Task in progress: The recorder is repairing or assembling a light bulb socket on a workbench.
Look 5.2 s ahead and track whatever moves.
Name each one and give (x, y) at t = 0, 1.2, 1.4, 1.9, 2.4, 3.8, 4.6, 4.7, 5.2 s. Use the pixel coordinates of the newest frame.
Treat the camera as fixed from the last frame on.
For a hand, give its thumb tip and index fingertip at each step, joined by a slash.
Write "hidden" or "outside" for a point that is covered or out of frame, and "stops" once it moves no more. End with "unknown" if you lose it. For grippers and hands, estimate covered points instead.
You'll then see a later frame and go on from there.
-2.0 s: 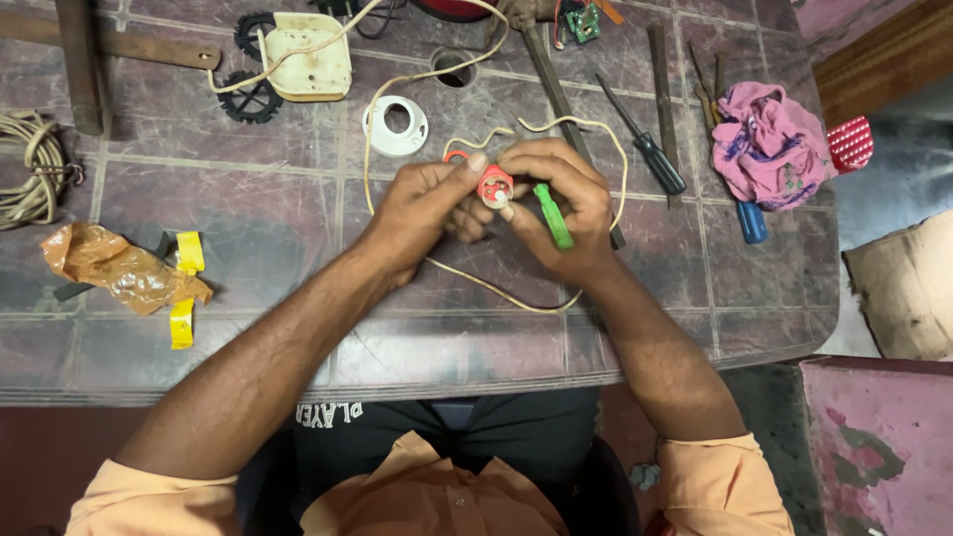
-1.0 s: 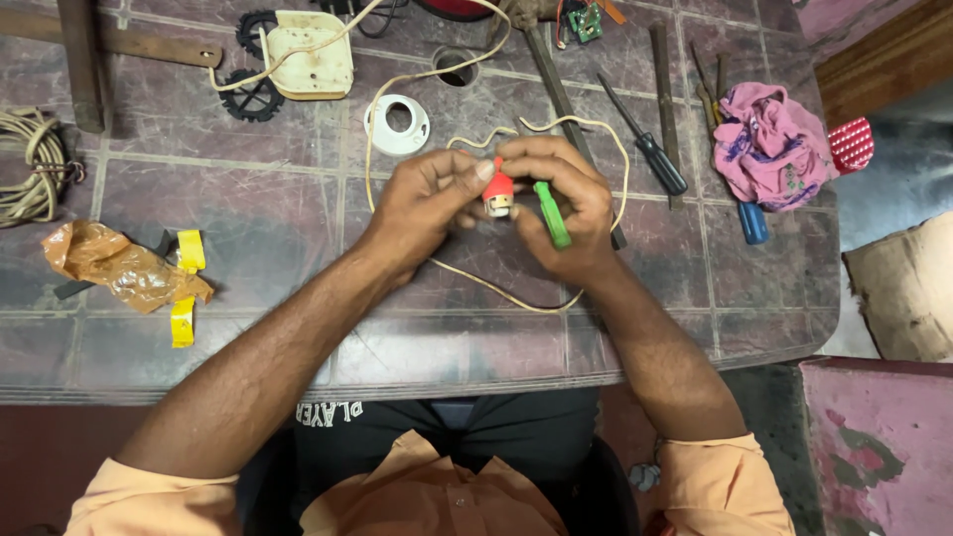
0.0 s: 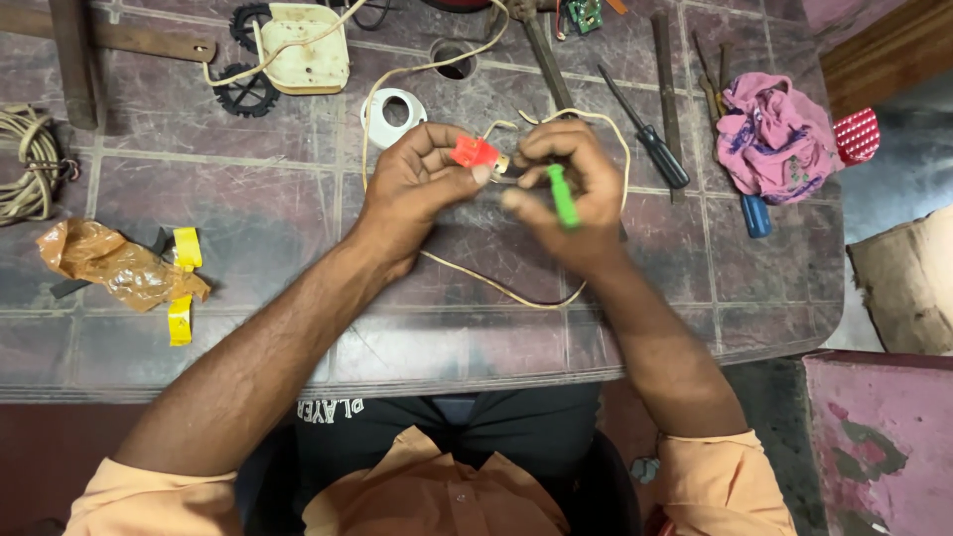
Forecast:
red bulb socket with metal collar: (479, 155) (441, 133) (450, 148) (485, 147) (458, 138) (486, 163) (501, 173) (505, 176) (511, 188)
white round plastic socket base: (393, 116) (393, 116) (401, 110) (532, 168) (534, 166) (516, 161) (511, 174) stops
green-handled screwdriver: (561, 195) (529, 179) (522, 185) hidden hidden hidden hidden hidden hidden
left hand: (480, 172)/(473, 144) (447, 147)/(426, 117) (452, 161)/(436, 131) (465, 146)/(490, 140) (433, 132)/(464, 134) (493, 186)/(478, 143) (495, 190)/(496, 162) (495, 195)/(500, 166) (504, 204)/(494, 150)
right hand: (509, 183)/(528, 148) (499, 193)/(516, 148) (490, 214)/(516, 154) (493, 197)/(529, 122) (500, 196)/(541, 109) (519, 196)/(530, 117) (545, 192)/(509, 131) (545, 198)/(514, 131) (550, 215)/(530, 128)

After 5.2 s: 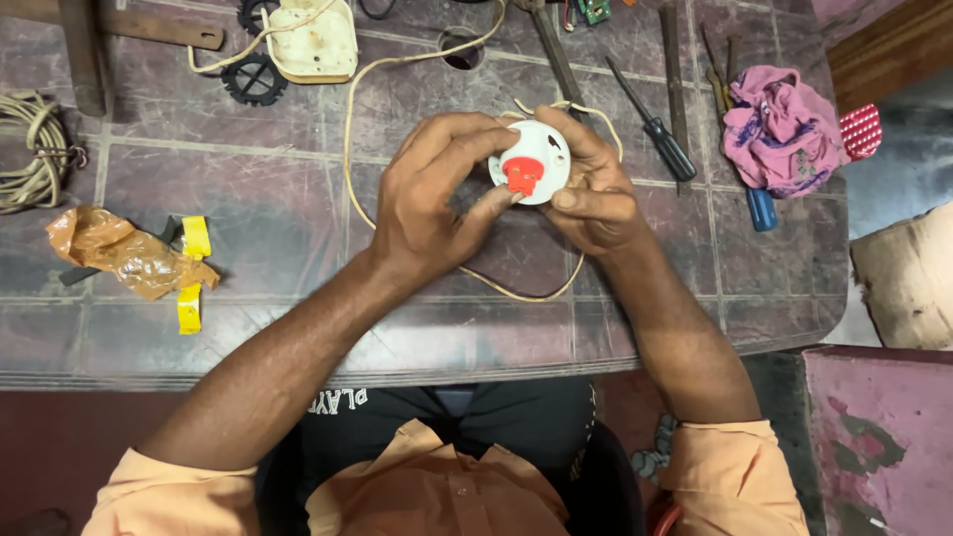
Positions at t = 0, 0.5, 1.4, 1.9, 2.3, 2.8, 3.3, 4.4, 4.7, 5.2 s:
red bulb socket with metal collar: (521, 174) (501, 153) (517, 143) (522, 147) (514, 155) (480, 162) (472, 170) (474, 132) (492, 157) (567, 119)
white round plastic socket base: (532, 161) (524, 147) (514, 149) (516, 153) (514, 162) (506, 157) (502, 160) (478, 128) (501, 152) (488, 144)
left hand: (515, 191)/(507, 135) (485, 172)/(481, 150) (488, 160)/(502, 128) (496, 164)/(506, 124) (491, 157)/(507, 127) (508, 177)/(510, 127) (518, 196)/(514, 145) (442, 134)/(484, 88) (452, 164)/(505, 113) (479, 147)/(492, 106)
right hand: (560, 202)/(541, 112) (520, 194)/(541, 100) (505, 182)/(550, 139) (521, 158)/(529, 150) (521, 160)/(530, 150) (515, 173)/(526, 164) (510, 177)/(514, 164) (487, 194)/(505, 181) (481, 200)/(501, 151) (567, 141)/(595, 91)

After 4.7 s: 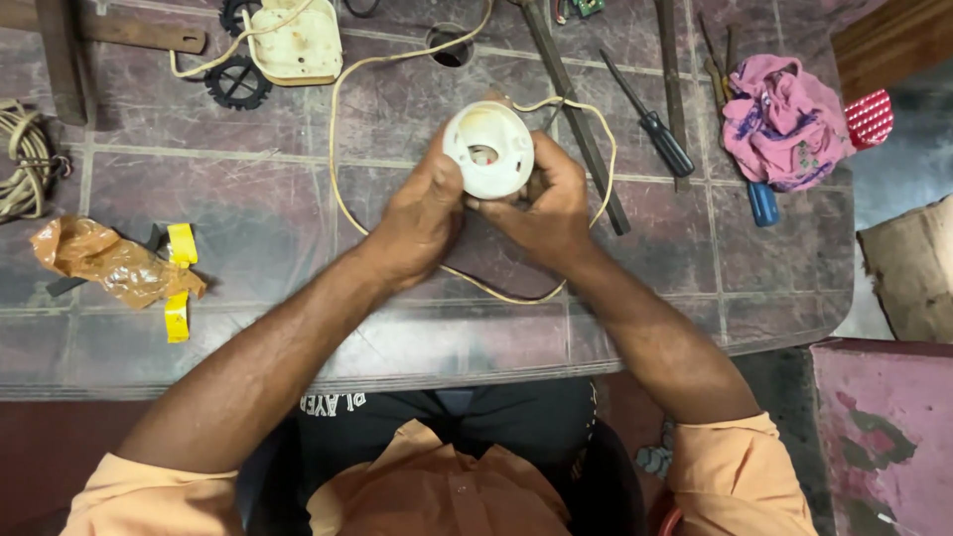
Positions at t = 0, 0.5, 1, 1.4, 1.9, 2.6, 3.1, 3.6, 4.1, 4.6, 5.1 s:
red bulb socket with metal collar: (482, 155) (555, 114) (503, 148) (492, 165) (476, 145) (491, 160) (509, 161) (495, 145) (487, 152) (483, 155) (479, 153)
white round plastic socket base: (488, 150) (475, 142) (479, 154) (486, 164) (478, 153) (507, 136) (513, 148) (499, 150) (487, 161) (482, 163) (479, 161)
left hand: (437, 163)/(493, 110) (465, 145)/(478, 104) (472, 149)/(487, 119) (504, 206)/(494, 136) (443, 137)/(476, 125) (470, 150)/(486, 130) (477, 152)/(475, 158) (454, 142)/(488, 128) (492, 175)/(498, 126) (481, 156)/(496, 128) (472, 151)/(492, 134)
right hand: (472, 199)/(491, 149) (555, 137)/(582, 86) (510, 158)/(522, 131) (498, 167)/(510, 145) (472, 211)/(499, 125) (511, 175)/(511, 124) (562, 146)/(504, 137) (487, 190)/(505, 129) (481, 177)/(531, 122) (478, 179)/(522, 131) (471, 185)/(527, 122)

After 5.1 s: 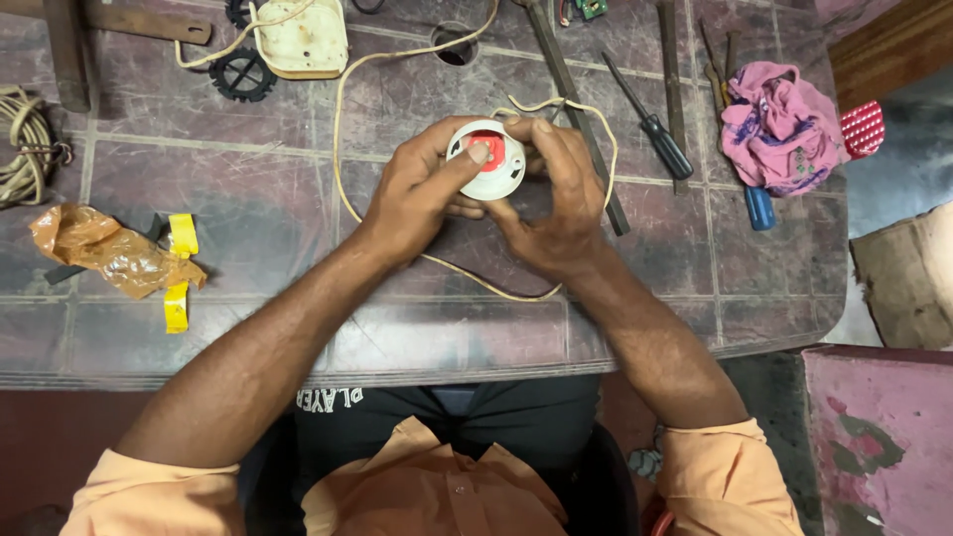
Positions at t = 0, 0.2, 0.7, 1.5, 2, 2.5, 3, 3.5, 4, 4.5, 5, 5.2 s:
red bulb socket with metal collar: (485, 152) (484, 154) (492, 153) (511, 159) (502, 154) (512, 149) (504, 155) (404, 82) (447, 119) (484, 147) (500, 157) (506, 154)
white round plastic socket base: (485, 159) (482, 162) (492, 161) (480, 157) (478, 155) (483, 147) (477, 153) (380, 98) (425, 129) (465, 154) (471, 151) (478, 146)
red plastic locking ring: hidden hidden hidden hidden hidden hidden hidden (461, 150) (497, 143) (496, 156) (494, 156) (500, 151)
left hand: (479, 150)/(498, 133) (476, 153)/(495, 138) (486, 152)/(488, 133) (489, 165)/(492, 114) (477, 142)/(487, 110) (500, 166)/(490, 111) (478, 140)/(485, 107) (317, 39)/(389, 54) (390, 81)/(429, 91) (454, 117)/(465, 113) (485, 154)/(479, 110) (504, 182)/(487, 104)
right hand: (476, 183)/(537, 122) (475, 187)/(535, 128) (481, 194)/(564, 100) (498, 169)/(521, 141) (504, 169)/(511, 147) (515, 155)/(510, 136) (498, 165)/(517, 139) (473, 178)/(462, 124) (490, 160)/(492, 117) (490, 171)/(502, 130) (489, 174)/(498, 130) (498, 173)/(504, 129)

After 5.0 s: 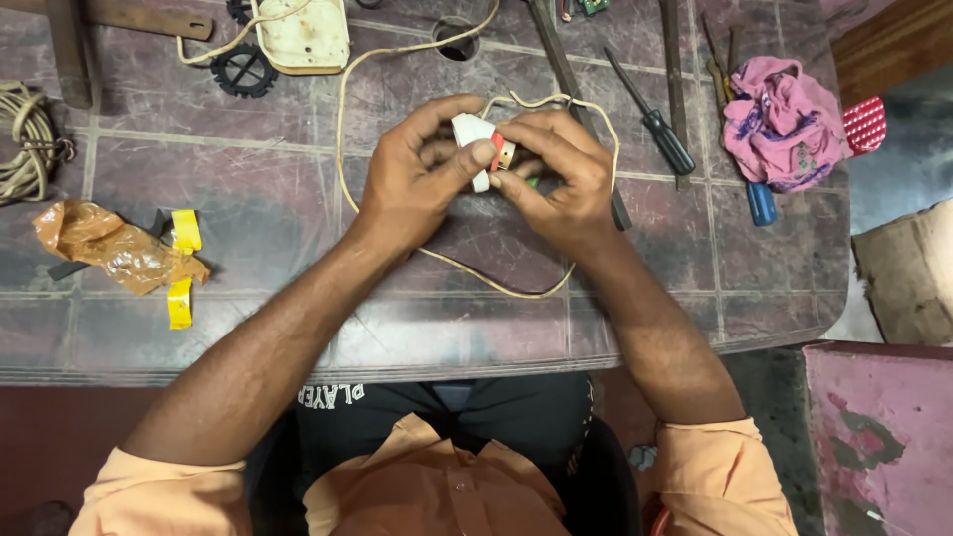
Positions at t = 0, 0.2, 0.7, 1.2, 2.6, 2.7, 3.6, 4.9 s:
white round plastic socket base: (474, 147) (480, 142) (493, 160) (489, 157) (481, 152) (483, 156) (476, 146) (486, 157)
left hand: (487, 150)/(481, 106) (506, 179)/(489, 100) (523, 215)/(509, 118) (518, 207)/(499, 119) (511, 194)/(492, 116) (512, 203)/(494, 122) (492, 157)/(484, 107) (517, 208)/(497, 111)
right hand: (491, 171)/(501, 126) (500, 170)/(506, 125) (519, 163)/(509, 149) (504, 172)/(509, 137) (501, 169)/(514, 129) (500, 171)/(512, 139) (495, 162)/(514, 128) (502, 166)/(504, 137)

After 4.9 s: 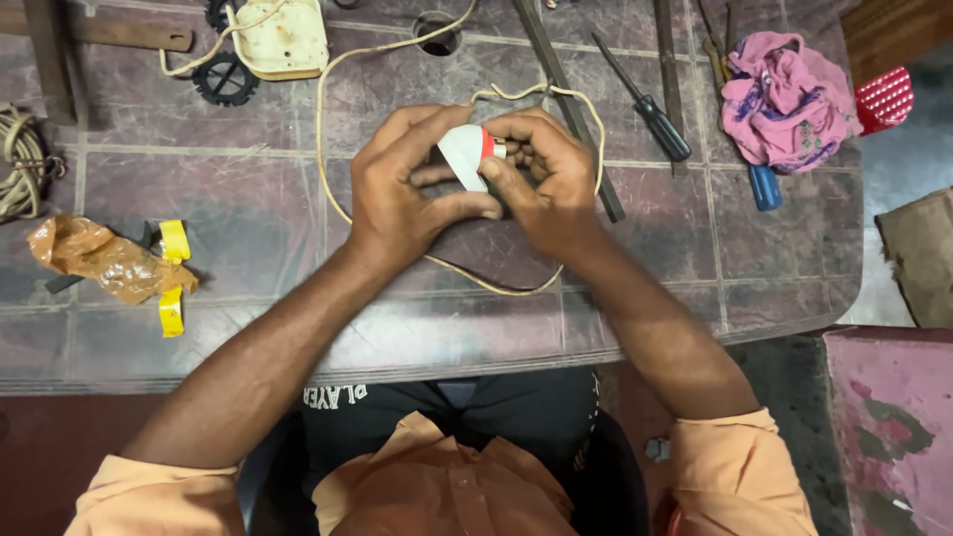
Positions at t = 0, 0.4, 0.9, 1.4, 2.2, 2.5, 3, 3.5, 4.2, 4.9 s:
red bulb socket with metal collar: (494, 147) (500, 149) (503, 179) (498, 163) (488, 151) (500, 154) (498, 165) (503, 185) (497, 188) (469, 168)
white round plastic socket base: (463, 155) (469, 155) (484, 177) (465, 163) (460, 155) (469, 153) (470, 165) (479, 180) (474, 177) (475, 165)
red plastic locking ring: (487, 146) (493, 150) (501, 179) (490, 160) (475, 151) (485, 154) (488, 166) (496, 184) (487, 188) hidden
left hand: (498, 204)/(471, 108) (507, 207)/(478, 107) (506, 225)/(496, 133) (493, 206)/(475, 117) (426, 114)/(475, 126) (427, 120)/(482, 132) (457, 142)/(472, 177) (479, 183)/(475, 186) (464, 163)/(469, 185) (505, 211)/(459, 129)
right hand: (482, 163)/(482, 134) (495, 157)/(490, 146) (508, 163)/(503, 186) (478, 174)/(500, 161) (485, 177)/(493, 119) (484, 178)/(484, 122) (484, 184)/(492, 152) (487, 197)/(505, 185) (474, 205)/(496, 175) (486, 183)/(494, 153)

